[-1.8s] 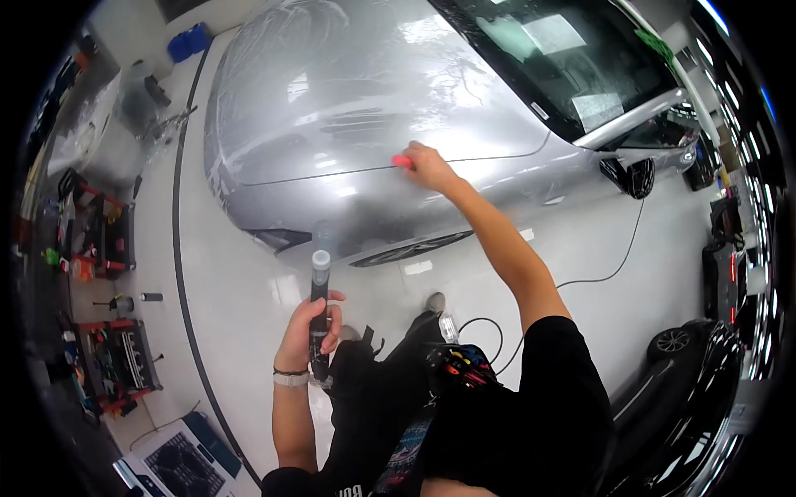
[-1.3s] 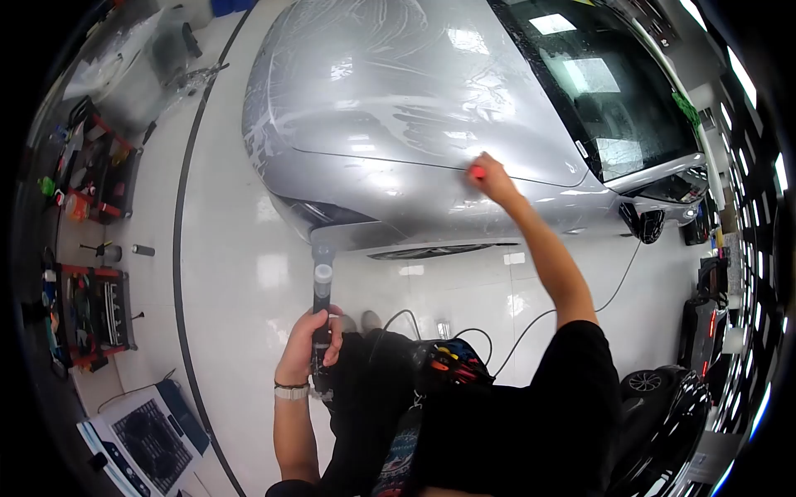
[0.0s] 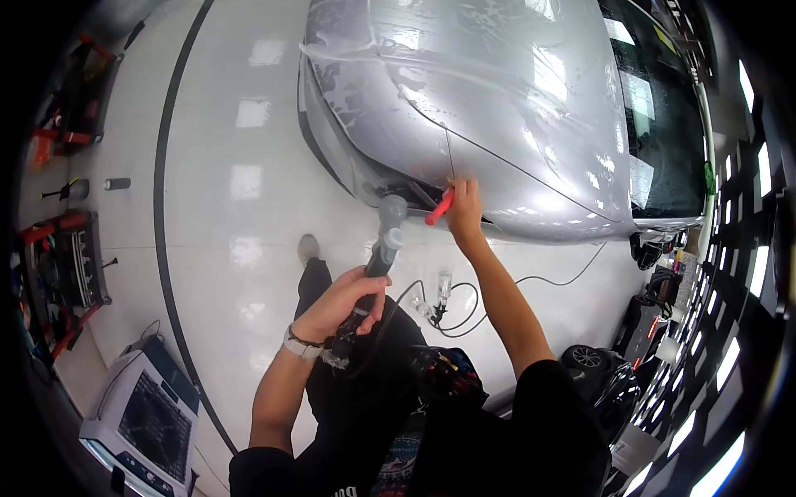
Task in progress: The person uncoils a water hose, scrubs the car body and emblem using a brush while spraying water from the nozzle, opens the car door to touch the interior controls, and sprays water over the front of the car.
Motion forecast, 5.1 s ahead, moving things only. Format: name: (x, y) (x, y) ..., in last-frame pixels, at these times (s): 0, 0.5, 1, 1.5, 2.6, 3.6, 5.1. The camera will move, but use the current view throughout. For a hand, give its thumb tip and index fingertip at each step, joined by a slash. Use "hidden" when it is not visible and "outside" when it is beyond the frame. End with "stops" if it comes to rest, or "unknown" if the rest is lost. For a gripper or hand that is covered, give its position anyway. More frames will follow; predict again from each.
grey and black spray nozzle: (384, 253) (446, 305) (454, 327) (473, 330) (397, 293) (344, 378) (153, 56)
red-handled detailing brush: (442, 205) (482, 243) (482, 249) (525, 252) (411, 266) (439, 373) (403, 235)
black water hose: (466, 304) (474, 319) (490, 329) (473, 329) (460, 305) (400, 379) (351, 278)
left hand: (382, 279)/(391, 285) (436, 333)/(442, 336) (450, 346)/(454, 346) (471, 348)/(470, 350) (403, 322)/(392, 316) (343, 397)/(326, 393) (137, 94)/(127, 101)
right hand: (447, 182)/(450, 175) (487, 224)/(485, 216) (488, 231)/(492, 228) (513, 238)/(513, 238) (398, 259)/(394, 263) (427, 360)/(423, 363) (407, 212)/(404, 202)

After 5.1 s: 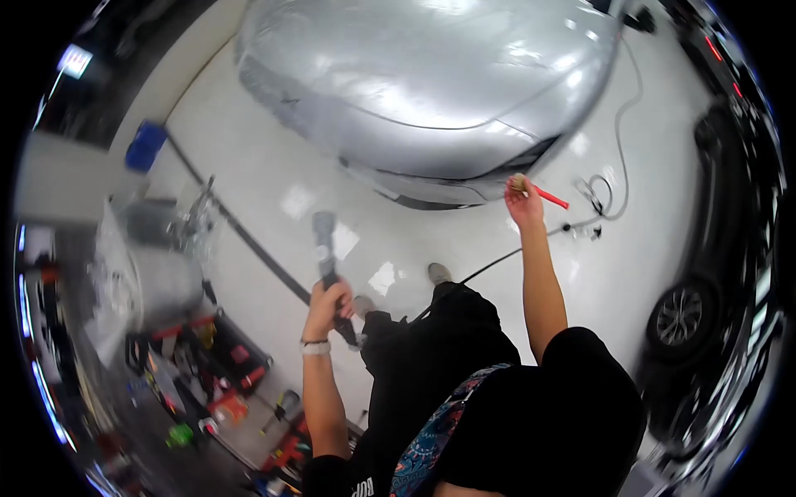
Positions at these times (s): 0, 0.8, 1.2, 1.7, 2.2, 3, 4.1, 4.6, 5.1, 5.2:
grey and black spray nozzle: (327, 263) (111, 312) (203, 341) (193, 388) (146, 292) (186, 248) (232, 177) (236, 176) stops
red-handled detailing brush: (540, 193) (483, 361) (399, 363) (305, 282) (202, 228) (335, 247) (274, 112) (287, 118) (297, 117) (304, 121)
black water hose: (553, 232) (440, 299) (375, 389) (218, 414) (182, 354) (205, 268) (321, 185) (333, 178) (300, 195) (305, 193)
left hand: (345, 286)/(343, 296) (120, 308)/(122, 315) (212, 355)/(209, 356) (197, 405)/(195, 401) (155, 310)/(157, 314) (183, 272)/(182, 273) (229, 188)/(229, 187) (233, 186)/(232, 185) stops
right hand: (528, 180)/(520, 177) (474, 342)/(475, 336) (387, 351)/(382, 342) (286, 266)/(279, 249) (189, 211)/(191, 202) (326, 222)/(331, 216) (283, 103)/(283, 100) (293, 107)/(295, 105) (297, 106)/(299, 104) (304, 110)/(305, 108)

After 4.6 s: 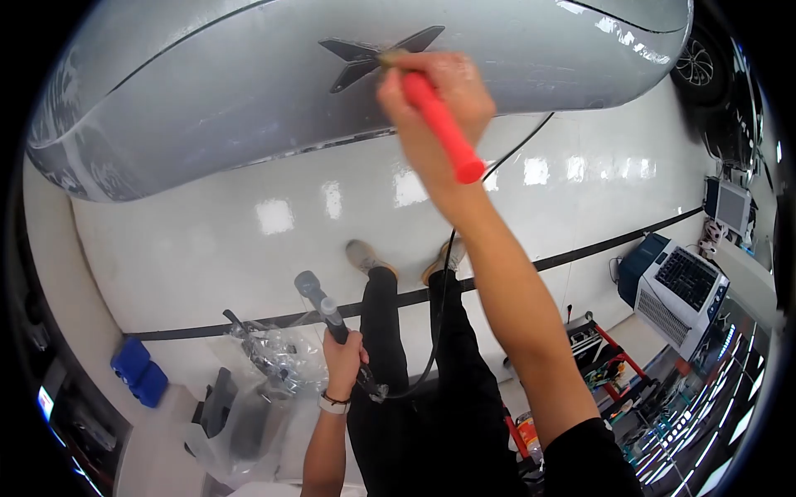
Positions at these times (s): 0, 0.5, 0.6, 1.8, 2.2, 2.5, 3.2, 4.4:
grey and black spray nozzle: (332, 317) (339, 315) (341, 316) (338, 321) (328, 325) (326, 321) (330, 319) (451, 451)
red-handled detailing brush: (432, 114) (476, 89) (522, 89) (314, 133) (354, 32) (370, 97) (314, 65) (724, 173)
black water hose: (510, 152) (470, 221) (472, 211) (452, 215) (457, 199) (447, 208) (456, 204) (678, 317)
left hand: (357, 333)/(350, 333) (364, 330)/(356, 331) (364, 331)/(356, 331) (362, 329)/(352, 326) (352, 331)/(343, 330) (348, 330)/(337, 326) (352, 329)/(343, 323) (496, 449)/(488, 450)
right hand: (411, 70)/(417, 60) (427, 60)/(431, 50) (456, 59)/(460, 50) (319, 93)/(311, 91) (329, 42)/(324, 37) (344, 81)/(339, 75) (308, 50)/(301, 44) (725, 152)/(707, 119)

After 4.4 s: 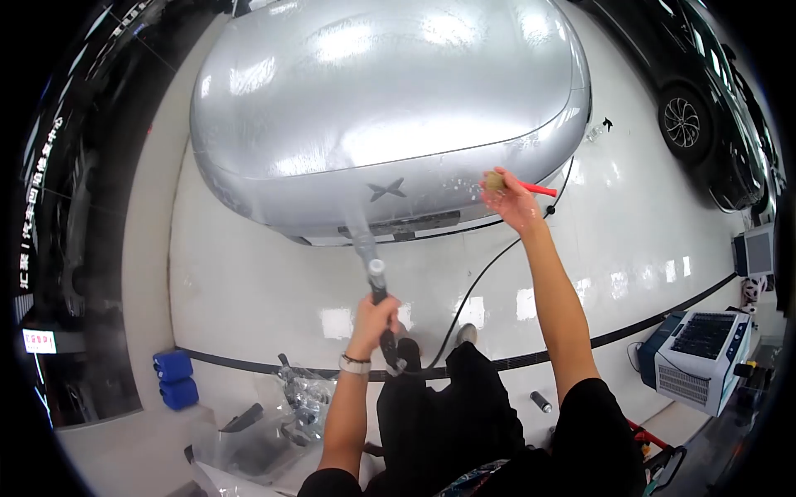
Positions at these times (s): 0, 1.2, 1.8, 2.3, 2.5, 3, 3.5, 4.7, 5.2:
grey and black spray nozzle: (377, 281) (467, 366) (389, 356) (479, 343) (509, 336) (592, 301) (670, 238) (662, 159) (629, 170)
red-handled detailing brush: (522, 186) (615, 436) (646, 397) (651, 393) (648, 406) (680, 340) (683, 187) (692, 158) (686, 128)
black water hose: (498, 256) (565, 286) (548, 280) (607, 272) (633, 270) (658, 256) (679, 201) (667, 154) (630, 149)
left hand: (399, 302)/(397, 306) (465, 389)/(458, 390) (407, 372)/(404, 374) (487, 364)/(482, 367) (514, 355)/(508, 358) (595, 317)/(588, 319) (676, 259)/(671, 262) (669, 169)/(665, 171) (639, 175)/(632, 178)
right hand: (508, 177)/(494, 171) (617, 416)/(618, 410) (646, 379)/(646, 371) (653, 377)/(653, 369) (651, 390)/(651, 383) (677, 329)/(675, 324) (679, 186)/(672, 188) (685, 159)/(689, 162) (714, 221)/(716, 224)

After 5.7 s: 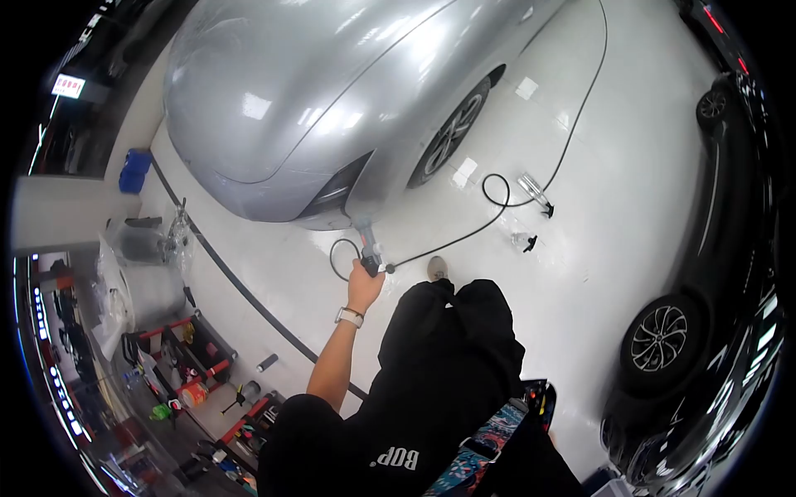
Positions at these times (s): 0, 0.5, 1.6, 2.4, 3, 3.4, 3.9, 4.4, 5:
grey and black spray nozzle: (369, 255) (359, 250) (457, 112) (581, 28) (526, 85) (553, 35) outside hidden hidden
red-handled detailing brush: (573, 321) (602, 258) hidden hidden hidden hidden hidden hidden hidden
black water hose: (417, 258) (447, 267) (542, 226) (495, 204) (444, 220) (427, 201) (450, 164) (460, 148) (447, 112)
left hand: (380, 273)/(365, 265) (378, 262)/(365, 257) (475, 112)/(471, 128) (381, 162)/(395, 160) (315, 122)/(327, 111) (341, 99)/(307, 116) unknown
right hand: (549, 412)/(544, 420) (606, 274)/(610, 268) (567, 126)/(541, 114) (579, 11)/(569, 26) (544, 84)/(534, 101) (571, 25)/(569, 46) outside unknown

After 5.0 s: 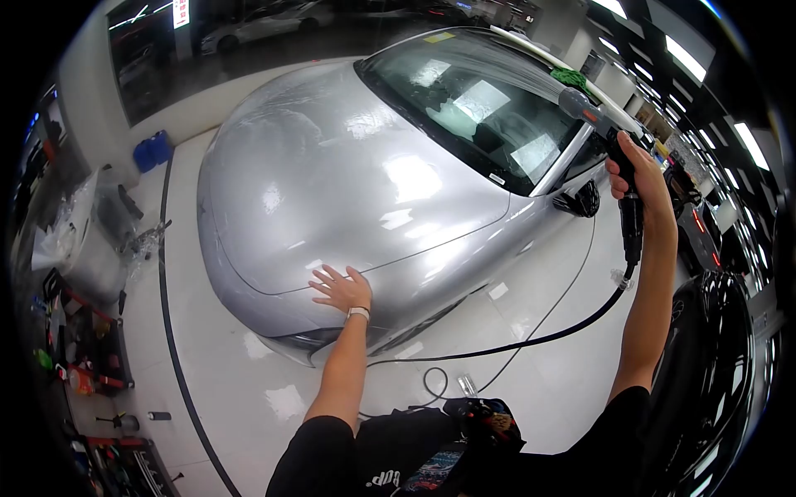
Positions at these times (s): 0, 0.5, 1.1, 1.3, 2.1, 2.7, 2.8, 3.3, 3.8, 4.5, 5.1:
grey and black spray nozzle: (613, 139) (585, 172) (626, 197) (629, 201) (644, 166) (604, 207) (616, 212) hidden hidden (606, 355) (600, 361)
black water hose: (448, 358) (445, 354) (449, 371) (453, 364) (451, 361) (439, 366) (435, 378) (351, 403) (353, 415) (453, 380) (487, 379)
right hand: (623, 129)/(616, 152) (593, 167)/(587, 181) (641, 197)/(632, 212) (642, 205)/(632, 219) (655, 164)/(651, 189) (613, 203)/(611, 221) (623, 210)/(619, 226) (615, 275)/(613, 293) (645, 308)/(632, 326) (619, 351)/(609, 361) (605, 363)/(596, 370)

